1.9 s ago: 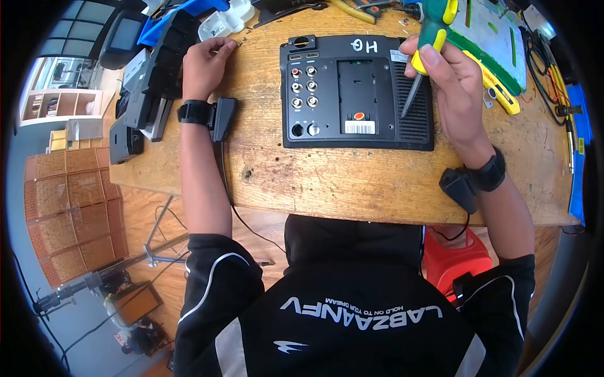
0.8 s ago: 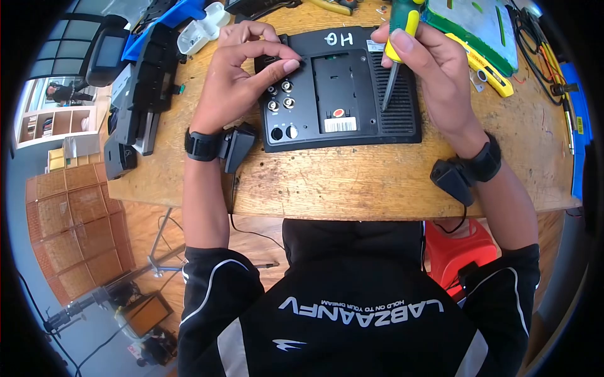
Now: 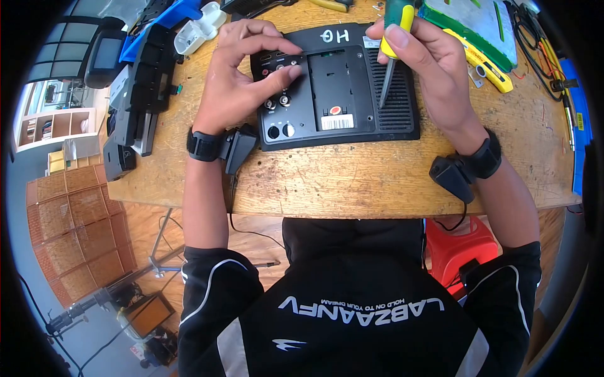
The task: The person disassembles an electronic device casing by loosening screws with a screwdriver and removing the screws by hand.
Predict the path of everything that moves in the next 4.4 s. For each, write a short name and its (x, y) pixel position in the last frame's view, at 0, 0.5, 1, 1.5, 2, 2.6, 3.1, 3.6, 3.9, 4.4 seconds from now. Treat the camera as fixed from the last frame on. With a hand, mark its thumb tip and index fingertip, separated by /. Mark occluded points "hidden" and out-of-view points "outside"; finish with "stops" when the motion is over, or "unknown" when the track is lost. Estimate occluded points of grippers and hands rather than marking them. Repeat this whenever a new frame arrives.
green and yellow screwdriver: (394, 32) (393, 34) (383, 49) (221, 18) (251, 17) (259, 15) (255, 22) (264, 14) (258, 21) (248, 28)
left hand: (295, 75)/(290, 60) (290, 68)/(287, 54) (313, 108)/(321, 77) (274, 55)/(271, 47) (288, 56)/(281, 49) (286, 57)/(286, 44) (288, 58)/(285, 39) (292, 54)/(286, 39) (287, 55)/(278, 32) (283, 56)/(276, 21)
right hand: (398, 34)/(371, 32) (395, 36)/(370, 31) (361, 80)/(350, 43) (375, 55)/(367, 19) (380, 40)/(374, 24) (378, 39)/(371, 26) stops

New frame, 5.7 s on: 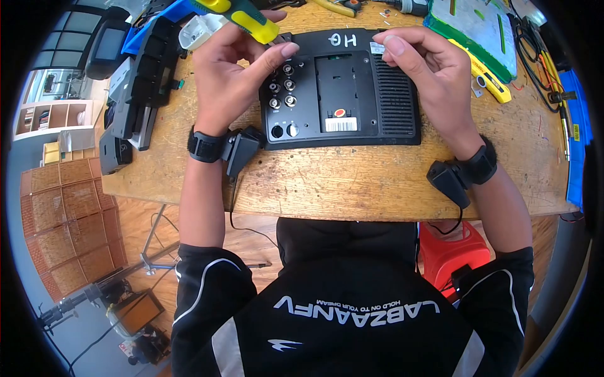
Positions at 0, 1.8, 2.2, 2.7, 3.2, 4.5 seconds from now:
green and yellow screwdriver: (253, 22) (260, 19) (271, 17) (259, 25) (358, 66) (410, 34)
left hand: (286, 49)/(273, 13) (286, 45)/(274, 10) (289, 47)/(278, 13) (285, 52)/(275, 18) (318, 97)/(321, 59) (221, 31)/(220, 31)
right hand: (390, 46)/(376, 39) (390, 46)/(375, 39) (392, 45)/(378, 39) (392, 45)/(379, 39) (361, 94)/(355, 58) (407, 33)/(391, 34)

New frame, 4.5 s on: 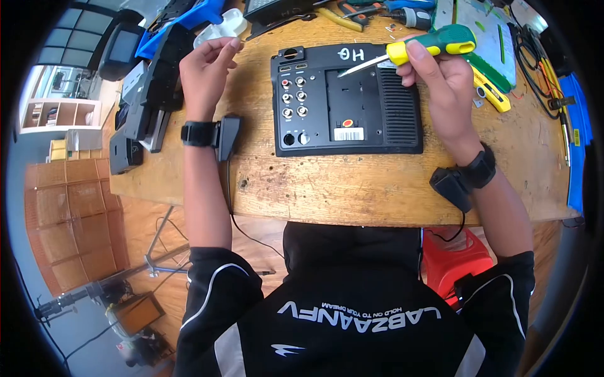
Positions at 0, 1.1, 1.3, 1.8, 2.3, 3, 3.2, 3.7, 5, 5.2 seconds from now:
green and yellow screwdriver: (413, 49) (416, 41) (415, 42) (431, 52) (421, 79) (397, 88) (394, 92) (386, 103) (372, 91) (368, 92)
small silver screw: (241, 41) (386, 134) (385, 133) (384, 132) (378, 132) stops
left hand: (237, 41)/(235, 41) (377, 139)/(378, 124) (374, 137)/(376, 123) (370, 140)/(378, 126) (365, 126)/(381, 114) (369, 133)/(371, 116) (371, 134)/(378, 121) (373, 134)/(368, 116) (372, 132)/(366, 118) (372, 137)/(370, 122)
right hand: (411, 49)/(396, 49) (417, 38)/(401, 48) (418, 38)/(401, 45) (438, 40)/(416, 52) (396, 84)/(395, 72) (376, 126)/(369, 93) (388, 132)/(368, 109) (376, 139)/(385, 115) (379, 136)/(380, 111) (385, 131)/(379, 111)

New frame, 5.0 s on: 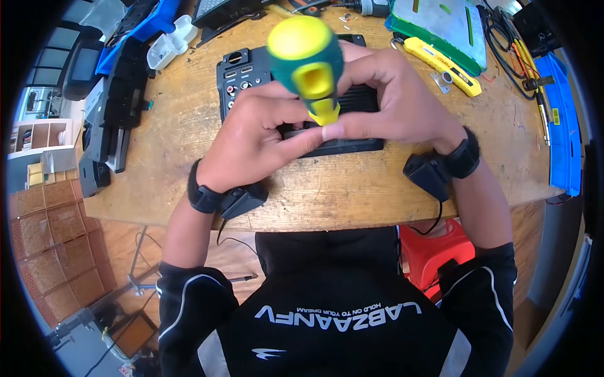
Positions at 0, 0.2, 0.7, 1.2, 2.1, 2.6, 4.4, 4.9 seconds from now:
green and yellow screwdriver: (316, 90) (311, 91) (342, 81) (370, 35) (391, 15) (386, 19) (365, 53) (365, 54)
left hand: (323, 133)/(315, 118) (324, 138)/(321, 122) (328, 131)/(324, 120) (195, 45)/(198, 40) (170, 56)/(175, 56) (186, 60)/(182, 59) (253, 140)/(264, 131) (258, 142)/(265, 130)
right hand: (328, 138)/(328, 110) (334, 132)/(327, 111) (327, 127)/(335, 102) (333, 87)/(319, 60) (353, 44)/(343, 43) (351, 48)/(343, 49) (319, 82)/(325, 68) (319, 80)/(323, 67)

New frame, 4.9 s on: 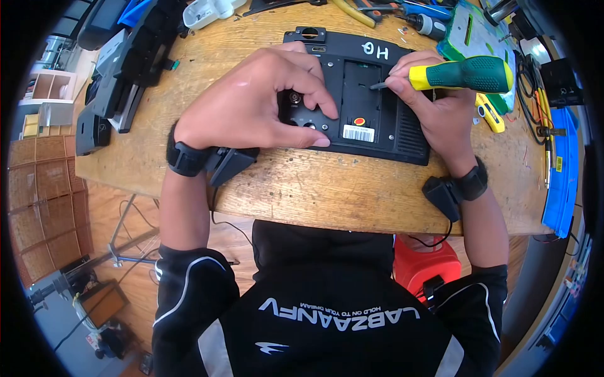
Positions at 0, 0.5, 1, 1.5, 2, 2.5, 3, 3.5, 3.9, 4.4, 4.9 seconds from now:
green and yellow screwdriver: (436, 76) (441, 86) (381, 86) (366, 75) (328, 78) (355, 80) (334, 77) (334, 78) (351, 84) (354, 77) (349, 78)
left hand: (311, 130)/(324, 119) (314, 129)/(324, 118) (304, 119)/(324, 111) (317, 134)/(321, 112) (316, 135)/(321, 102) (319, 133)/(322, 108) (314, 125)/(314, 103) (308, 131)/(318, 102) (325, 133)/(347, 106) (322, 130)/(335, 114) (326, 133)/(340, 118)
right hand: (387, 86)/(393, 74) (384, 94)/(391, 84) (338, 118)/(340, 106) (330, 119)/(342, 98) (330, 119)/(325, 100) (331, 127)/(319, 92) (330, 117)/(321, 91) (340, 110)/(323, 63) (340, 130)/(319, 68) (349, 123)/(323, 59) (343, 105)/(331, 57)

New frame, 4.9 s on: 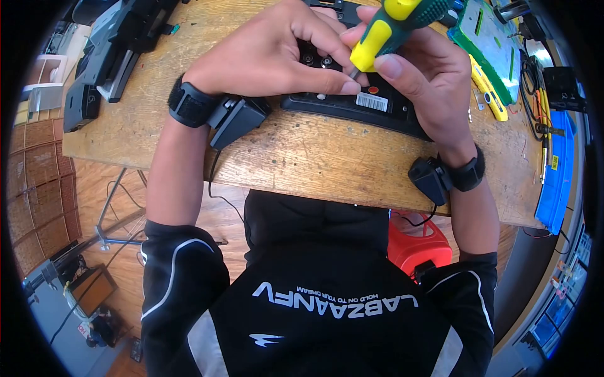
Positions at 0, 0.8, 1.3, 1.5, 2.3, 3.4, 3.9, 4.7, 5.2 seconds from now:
green and yellow screwdriver: (377, 40) (364, 44) (368, 43) (362, 47) (467, 17) (453, 15) (464, 19) (456, 18) (455, 18)
small silver screw: hidden hidden hidden hidden hidden outside (396, 46) (407, 54) (405, 55)
left hand: (347, 93)/(362, 80) (342, 87)/(342, 74) (333, 91)/(340, 74) (335, 94)/(338, 74) outside outside (389, 42)/(391, 35) (402, 52)/(398, 42) (397, 49)/(393, 41)
right hand: (371, 64)/(357, 19) (375, 76)/(376, 24) (381, 67)/(361, 19) (374, 76)/(354, 27) (461, 19)/(453, 2) (445, 13)/(439, 4) (460, 16)/(453, 12) stops

